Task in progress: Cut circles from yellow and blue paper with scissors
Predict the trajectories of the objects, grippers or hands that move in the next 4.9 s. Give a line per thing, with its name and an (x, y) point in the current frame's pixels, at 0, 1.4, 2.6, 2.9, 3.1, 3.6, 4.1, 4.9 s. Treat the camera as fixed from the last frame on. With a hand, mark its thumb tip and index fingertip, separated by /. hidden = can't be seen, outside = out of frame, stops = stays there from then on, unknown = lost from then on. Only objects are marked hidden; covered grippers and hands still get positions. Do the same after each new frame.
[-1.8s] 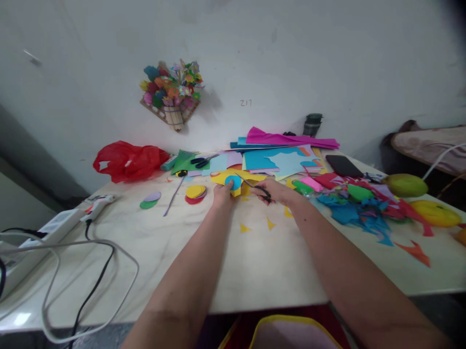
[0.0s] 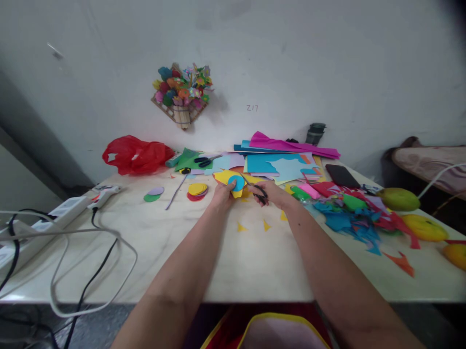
right hand: (245, 189)/(253, 195) (249, 188)/(258, 197) (250, 190)/(257, 197) (250, 190)/(258, 199) (250, 190)/(257, 198) (251, 190)/(258, 197) (252, 192)/(260, 197) (256, 194)/(260, 198)

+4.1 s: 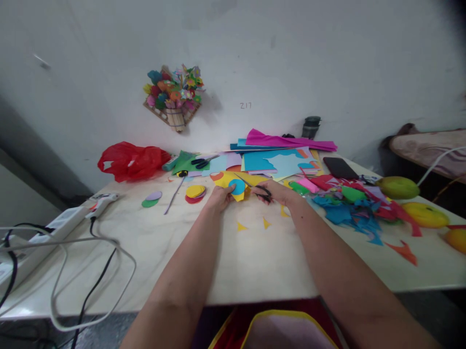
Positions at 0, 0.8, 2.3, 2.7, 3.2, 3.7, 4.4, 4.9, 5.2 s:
black-handled scissors: (256, 190) (258, 190) (260, 191) (260, 192) (260, 192) (255, 190) (258, 180) (270, 169) (262, 173)
blue paper circle: (237, 187) (237, 189) (236, 190) (235, 190) (236, 190) (239, 192) (237, 188) (227, 180) (231, 178)
yellow paper piece: (229, 179) (230, 181) (229, 181) (229, 182) (229, 182) (231, 184) (230, 182) (218, 177) (221, 174)
large yellow paper offcut: hidden hidden hidden hidden hidden (245, 177) (246, 169) (253, 186) (256, 200)
left hand: (237, 184)/(235, 181) (237, 187)/(237, 179) (237, 191)/(237, 184) (235, 192)/(237, 183) (237, 192)/(238, 183) (240, 192)/(242, 183) (239, 186)/(235, 181) (226, 177)/(223, 175) (232, 176)/(228, 174)
right hand: (249, 191)/(258, 195) (254, 192)/(258, 196) (252, 196)/(253, 191) (252, 199)/(255, 192) (251, 199)/(254, 192) (244, 195)/(247, 188) (254, 178)/(251, 183) (267, 161)/(258, 173) (251, 176)/(255, 173)

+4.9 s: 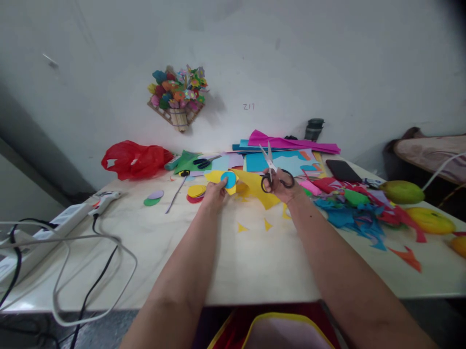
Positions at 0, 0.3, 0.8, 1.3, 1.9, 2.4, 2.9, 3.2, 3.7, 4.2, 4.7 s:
black-handled scissors: (272, 171) (264, 174) (258, 175) (258, 174) (258, 174) (259, 174) (256, 186) (253, 191) stops
blue paper circle: (229, 180) (233, 179) (240, 183) (243, 184) (243, 184) (243, 182) (233, 181) stops
yellow paper piece: (220, 177) (223, 174) (231, 178) (233, 178) (234, 179) (234, 176) (225, 175) stops
large yellow paper offcut: (255, 187) (258, 202) stops
left hand: (228, 178)/(225, 175) (234, 177)/(230, 174) (242, 181)/(238, 178) (243, 181)/(239, 178) (240, 178)/(241, 180) (247, 180)/(244, 181) (238, 179)/(234, 181) stops
right hand: (269, 163)/(261, 174) (253, 177)/(257, 174) (246, 183)/(251, 174) (245, 180)/(252, 174) (245, 179)/(252, 175) (245, 177)/(253, 174) (245, 187)/(253, 189) (241, 192)/(252, 197) (241, 192)/(249, 195) stops

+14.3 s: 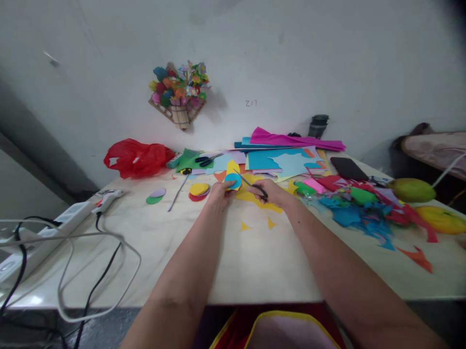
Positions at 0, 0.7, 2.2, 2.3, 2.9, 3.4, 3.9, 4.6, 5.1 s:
black-handled scissors: (256, 188) (257, 188) (257, 189) (257, 189) (257, 189) (257, 189) (258, 189) (263, 190) (265, 178)
yellow paper piece: (233, 170) (235, 171) (236, 171) (236, 171) (236, 172) (237, 173) (237, 173) (236, 173) (244, 174)
left hand: (236, 181)/(234, 177) (238, 183)/(235, 180) (238, 183)/(234, 182) (237, 183)/(234, 182) (236, 184)/(233, 182) (237, 186)/(234, 184) (236, 186)/(234, 184) (236, 185)/(233, 183) (244, 187)/(240, 185)
right hand: (243, 191)/(254, 193) (244, 192)/(255, 193) (244, 193)/(256, 194) (244, 193)/(256, 194) (244, 194)/(256, 194) (246, 193)/(255, 194) (246, 193)/(257, 195) (257, 192)/(261, 196) (254, 183)/(259, 178)

